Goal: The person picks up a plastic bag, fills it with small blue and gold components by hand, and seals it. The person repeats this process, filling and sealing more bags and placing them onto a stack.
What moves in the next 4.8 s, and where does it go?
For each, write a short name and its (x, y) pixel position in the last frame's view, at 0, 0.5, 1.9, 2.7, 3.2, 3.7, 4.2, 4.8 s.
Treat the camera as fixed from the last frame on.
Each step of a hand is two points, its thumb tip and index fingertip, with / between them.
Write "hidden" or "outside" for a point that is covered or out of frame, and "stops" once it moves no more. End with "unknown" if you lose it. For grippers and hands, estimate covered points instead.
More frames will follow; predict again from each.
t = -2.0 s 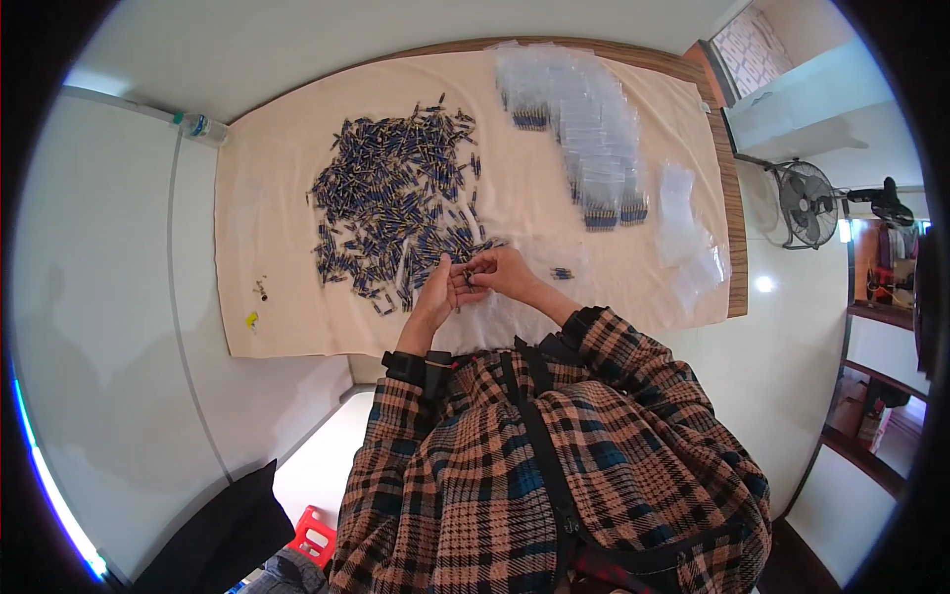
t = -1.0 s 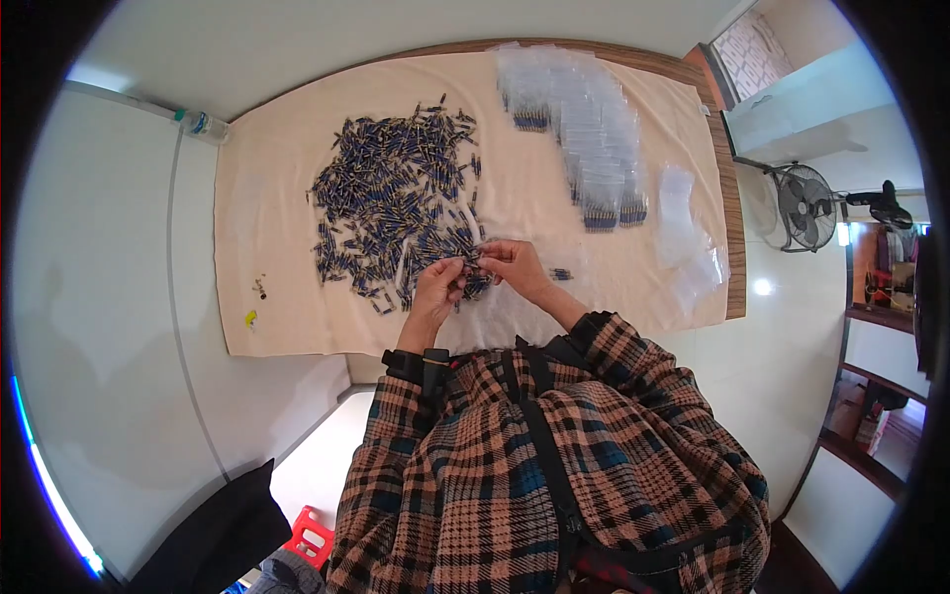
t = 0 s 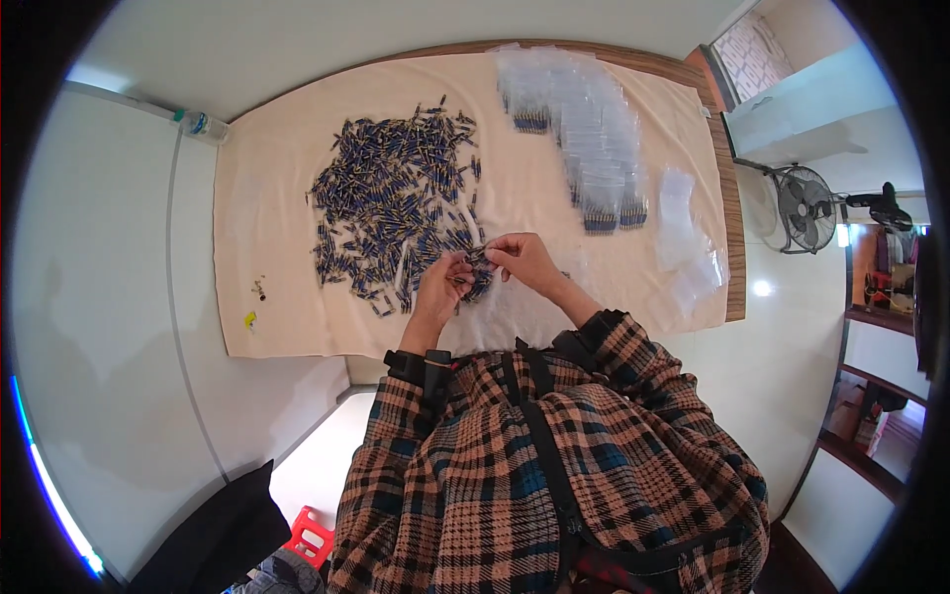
bunch of blue and gold components: (475, 254) (464, 260) (597, 279) (580, 267) (566, 261) (559, 275) (567, 274) (569, 273)
left hand: (449, 252)/(463, 258) (437, 244)/(464, 250) (544, 287)/(541, 277) (536, 289)/(546, 270) (537, 292)/(548, 273) (536, 292)/(547, 271) (541, 288)/(556, 268) (452, 273)/(440, 261)
right hand: (489, 253)/(485, 250) (474, 274)/(469, 264) (608, 279)/(605, 276) (586, 265)/(583, 263) (575, 267)/(574, 264) (573, 277)/(574, 275) (578, 273)/(580, 270) (481, 295)/(484, 265)

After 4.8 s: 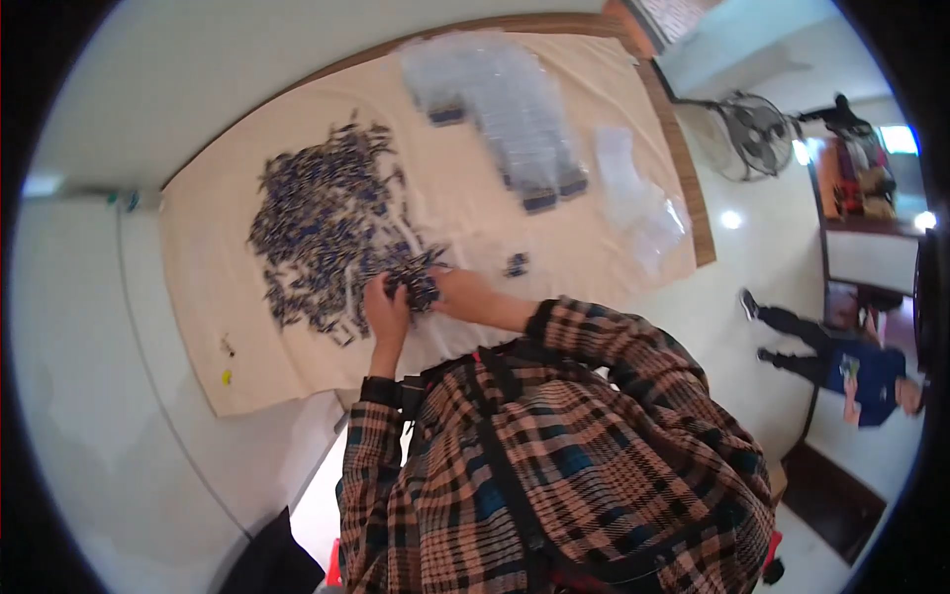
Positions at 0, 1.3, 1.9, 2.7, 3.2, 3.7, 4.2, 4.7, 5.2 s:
bunch of blue and gold components: hidden (404, 278) (428, 269) (412, 269) (421, 263) (412, 261) (409, 259) (414, 259) (419, 257)
left hand: (403, 285)/(388, 276) (407, 283)/(406, 276) (429, 278)/(428, 272) (404, 273)/(407, 278) (418, 267)/(423, 275) (418, 259)/(422, 273) (413, 261)/(419, 273) (418, 260)/(423, 267) (427, 262)/(432, 267)
right hand: (437, 301)/(433, 269) (415, 284)/(408, 272) (436, 267)/(426, 259) (430, 260)/(417, 254) (432, 249)/(422, 242) (422, 251)/(414, 239) (420, 256)/(409, 245) (422, 259)/(412, 247) (429, 255)/(420, 245)

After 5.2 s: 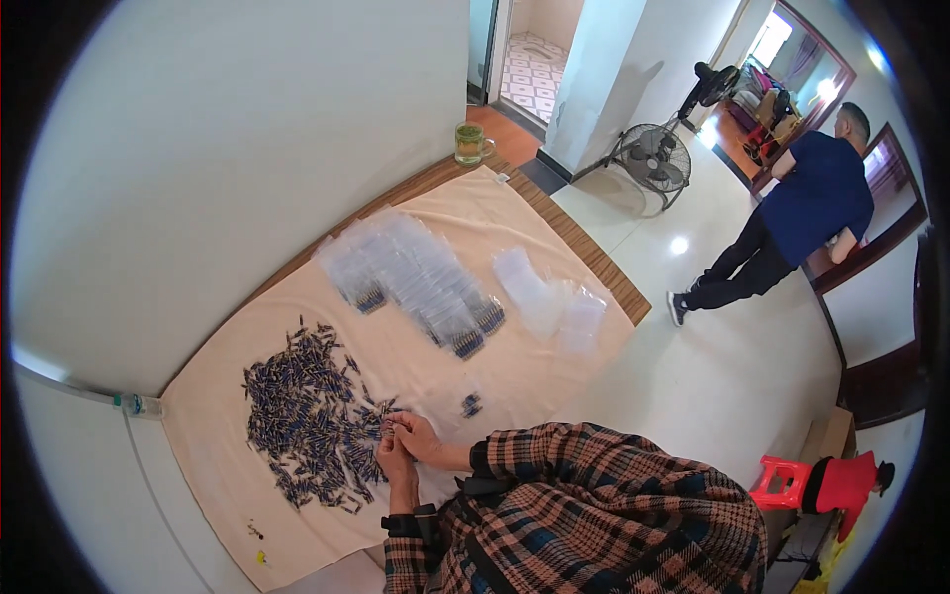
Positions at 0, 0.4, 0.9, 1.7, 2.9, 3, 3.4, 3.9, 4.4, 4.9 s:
bunch of blue and gold components: (389, 428) (385, 430) (375, 465) (385, 464) (392, 459) (393, 458) (397, 451) (383, 435) (370, 444) (372, 450)
left hand: (397, 429)/(403, 432) (387, 436)/(394, 434) (368, 466)/(373, 464) (397, 459)/(403, 455) (403, 459)/(409, 452) (403, 457)/(410, 452) (405, 452)/(415, 448) (386, 437)/(398, 434) (373, 448)/(385, 448) (379, 455)/(389, 457)
right hand: (395, 424)/(386, 417) (392, 426)/(382, 418) (382, 439)/(378, 428) (392, 462)/(386, 459) (392, 454)/(389, 456) (393, 454)/(389, 456) (392, 443)/(392, 449) (380, 412)/(374, 432) (370, 437)/(371, 451) (377, 450)/(368, 446)

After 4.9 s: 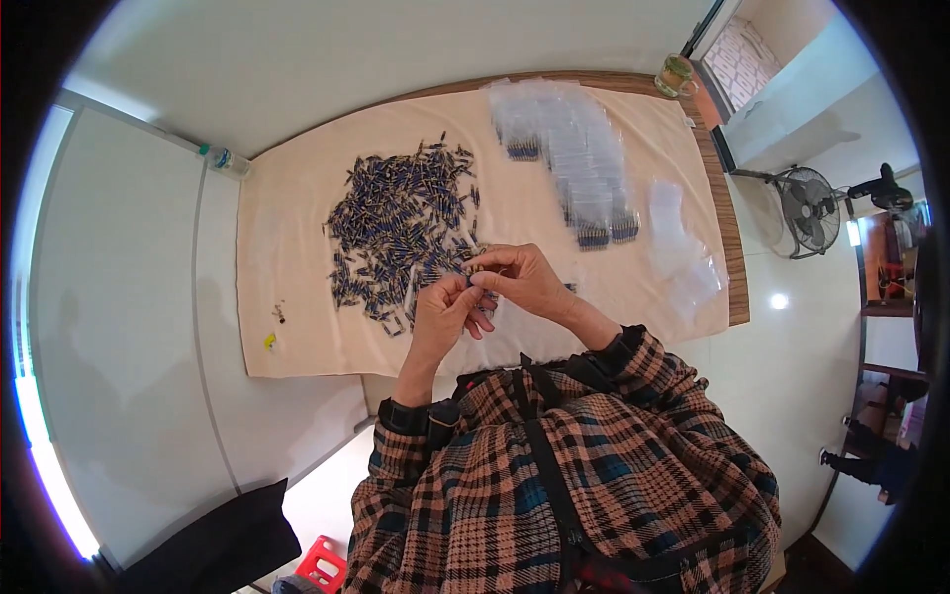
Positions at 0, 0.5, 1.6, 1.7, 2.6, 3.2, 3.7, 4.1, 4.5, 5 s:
bunch of blue and gold components: (471, 278) (484, 276) (532, 326) (540, 325) (586, 285) (573, 280) stops
left hand: (474, 285)/(481, 294) (486, 296)/(493, 290) (526, 329)/(525, 342) (532, 329)/(531, 343) (549, 305)/(551, 286) stops
right hand: (478, 279)/(469, 271) (488, 260)/(482, 264) (544, 321)/(540, 322) (550, 320)/(547, 321) (595, 280)/(593, 280) (582, 278)/(581, 277) stops

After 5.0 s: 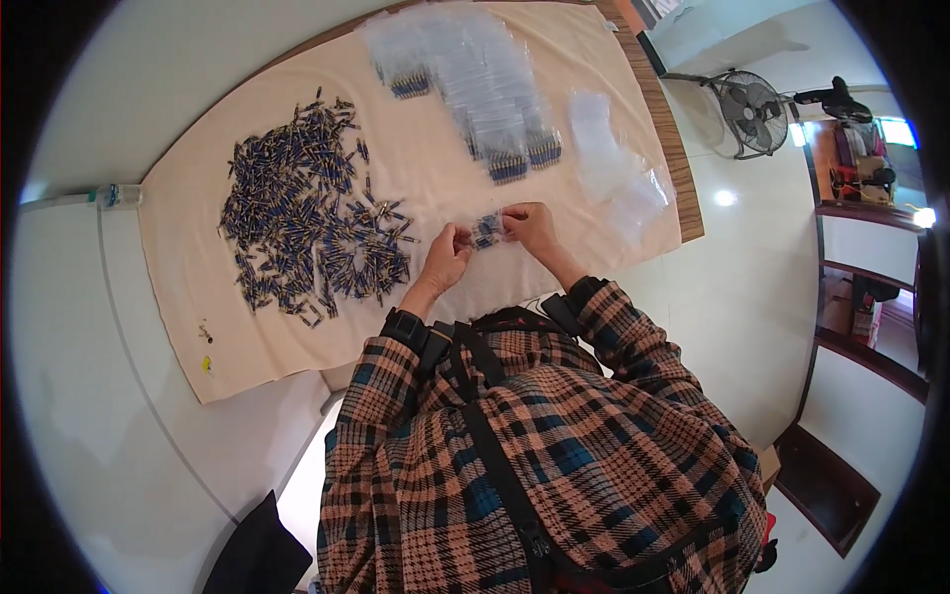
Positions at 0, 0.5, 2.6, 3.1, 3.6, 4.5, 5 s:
left hand: (468, 249)/(467, 234) (466, 249)/(465, 235) (466, 253)/(465, 229) (467, 252)/(465, 229) (467, 251)/(466, 224) (466, 253)/(465, 234) (393, 300)/(397, 297)
right hand: (502, 218)/(498, 215) (501, 216)/(500, 214) (507, 220)/(503, 215) (507, 221)/(504, 216) (507, 223)/(504, 216) (517, 223)/(514, 214) (394, 257)/(388, 246)

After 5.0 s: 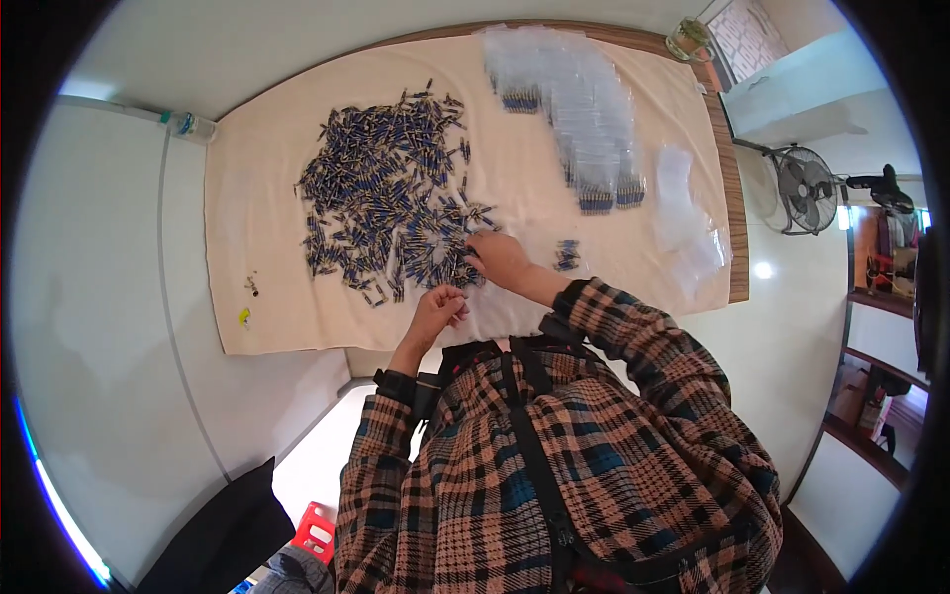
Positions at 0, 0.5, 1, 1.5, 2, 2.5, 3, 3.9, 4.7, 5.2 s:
clear plastic bag with components: (567, 252) (567, 252) (567, 252) (579, 261) (577, 261) (573, 264) (568, 258) (564, 272) (511, 240) (502, 186)
single blue and gold component: hidden (477, 259) (560, 291) (599, 259) (589, 256) hidden hidden hidden hidden hidden
left hand: (462, 299)/(466, 298) (467, 267)/(470, 265) (554, 287)/(551, 289) (576, 256)/(586, 251) (574, 252)/(579, 250) (577, 252)/(579, 249) (556, 248)/(561, 233) (545, 265)/(552, 252) (518, 258)/(527, 250) (509, 202)/(515, 189)
right hand: (472, 259)/(469, 247) (489, 262)/(490, 257) (573, 292)/(570, 289) (610, 262)/(612, 258) (600, 257)/(603, 252) (579, 253)/(579, 248) (584, 269)/(590, 266) (582, 281)/(586, 280) (527, 219)/(519, 187) (521, 183)/(520, 185)

